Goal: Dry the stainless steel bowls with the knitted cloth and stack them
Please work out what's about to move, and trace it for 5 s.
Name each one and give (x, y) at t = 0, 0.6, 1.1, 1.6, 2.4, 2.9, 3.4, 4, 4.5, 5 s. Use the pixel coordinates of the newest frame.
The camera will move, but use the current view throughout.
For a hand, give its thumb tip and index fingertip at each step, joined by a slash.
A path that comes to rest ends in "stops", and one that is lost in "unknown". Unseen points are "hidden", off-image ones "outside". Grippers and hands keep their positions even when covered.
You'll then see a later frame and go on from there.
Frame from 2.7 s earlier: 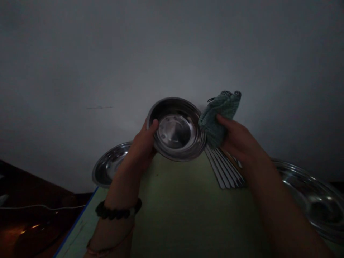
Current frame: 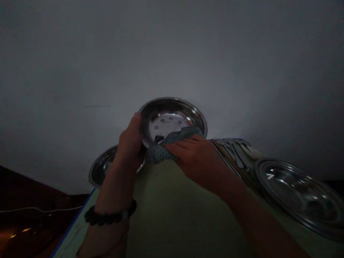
stainless steel bowl: hidden (199, 139) (204, 159) (185, 116) (196, 177) (179, 121) (178, 165) (165, 126) (170, 117) (198, 147)
green knitted cloth: (172, 143) (229, 119) (222, 134) (219, 126) (203, 145) (247, 102) (189, 122) (196, 117) (183, 122) (213, 124)
right hand: (173, 156)/(161, 150) (228, 114)/(221, 117) (218, 130)/(211, 133) (214, 119)/(205, 113) (194, 142)/(192, 150) (255, 99)/(235, 107) (185, 139)/(176, 119) (195, 130)/(191, 106) (176, 144)/(166, 123) (217, 115)/(202, 112)

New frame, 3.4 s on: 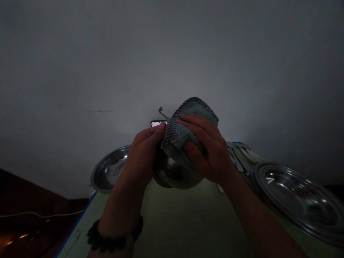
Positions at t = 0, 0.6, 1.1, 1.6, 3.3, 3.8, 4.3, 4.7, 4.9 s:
stainless steel bowl: (178, 168) (166, 130) (170, 122) (197, 151) (197, 167) (194, 137) (173, 153) (170, 135) (185, 133)
green knitted cloth: (188, 128) (195, 123) (182, 128) (212, 129) (214, 148) (235, 136) (202, 154) (195, 130) (204, 121)
left hand: (166, 128)/(167, 136) (144, 128)/(150, 116) (161, 131)/(171, 119) (172, 131)/(180, 131) (183, 144)/(179, 159) (156, 131)/(162, 135) unknown
right hand: (185, 143)/(176, 125) (195, 135)/(190, 112) (176, 148)/(166, 128) (215, 121)/(201, 117) (206, 144)/(208, 154) (225, 135)/(218, 137) (213, 165)/(199, 161) (199, 135)/(201, 125) (202, 135)/(206, 130)

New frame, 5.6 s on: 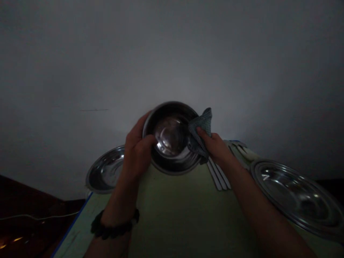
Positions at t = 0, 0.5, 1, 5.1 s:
stainless steel bowl: (173, 138) (175, 166) (168, 120) hidden
green knitted cloth: (200, 134) (188, 140) (188, 135) hidden
stack of nested steel bowls: (296, 196) (296, 196) (296, 196) (305, 196)
left hand: (160, 139)/(164, 116) (172, 145)/(179, 133) unknown
right hand: (193, 130)/(192, 141) (197, 144)/(191, 146) (184, 135)/(181, 136) (311, 184)/(300, 180)

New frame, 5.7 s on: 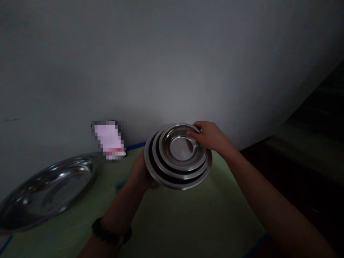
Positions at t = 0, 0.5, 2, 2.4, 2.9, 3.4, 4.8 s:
green knitted cloth: (123, 184) (123, 184) (130, 184) (134, 194) (135, 198) (131, 195) (160, 139)
stack of nested steel bowls: (179, 154) (191, 153) (205, 161) stops
stainless steel bowl: (48, 192) (48, 192) (48, 192) (71, 184) (67, 188) (62, 185) (150, 152)
right hand: (187, 131)/(191, 134) (196, 144)/(195, 144) (132, 181)/(140, 178) (133, 185)/(142, 183) (133, 188)/(141, 189) (125, 167)/(131, 172) (160, 136)/(158, 132)

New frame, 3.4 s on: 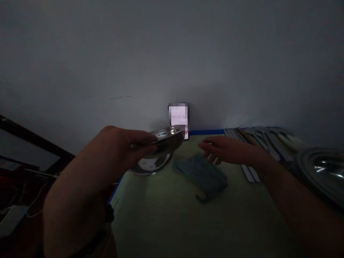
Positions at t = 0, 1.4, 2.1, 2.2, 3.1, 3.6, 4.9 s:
green knitted cloth: (201, 175) (253, 127) (230, 132) (232, 130) (244, 115) (220, 119) (256, 99)
stainless steel bowl: (157, 145) (222, 139) (208, 163) (212, 163) (211, 111) (210, 160) (214, 137)
left hand: (155, 147)/(160, 146) (212, 157)/(226, 154) (209, 131)/(219, 128) (210, 132)/(219, 127) (195, 103)/(189, 83) (205, 137)/(204, 144) (204, 121)/(201, 122)
right hand: (199, 147)/(199, 153) (244, 122)/(239, 118) (221, 127)/(219, 126) (218, 128)/(220, 123) (227, 113)/(228, 113) (221, 129)/(218, 126) (238, 105)/(246, 108)

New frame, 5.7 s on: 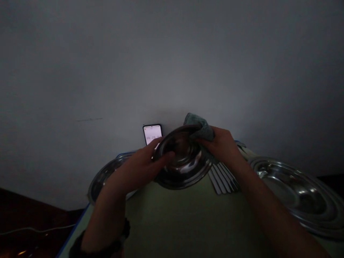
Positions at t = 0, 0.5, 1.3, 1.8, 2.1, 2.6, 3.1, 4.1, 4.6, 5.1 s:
green knitted cloth: (199, 128) (213, 121) (214, 134) (183, 142) (181, 137) (184, 140) (176, 153) (192, 140) (216, 139) (202, 153)
stainless steel bowl: (182, 156) (159, 122) (173, 143) (186, 148) (190, 147) (189, 145) (184, 142) (172, 135) (181, 153) (193, 178)
left hand: (173, 154)/(172, 147) (154, 137)/(153, 132) (161, 133)/(159, 128) (169, 132)/(170, 130) (173, 132)/(173, 127) (171, 131)/(172, 124) unknown
right hand: (196, 138)/(198, 135) (214, 116)/(207, 120) (218, 125)/(208, 116) (207, 124)/(186, 116) (181, 144)/(188, 123) (171, 154)/(168, 133) (171, 167)/(164, 156) (186, 146)/(182, 147) (207, 124)/(203, 138) (190, 146)/(192, 156)

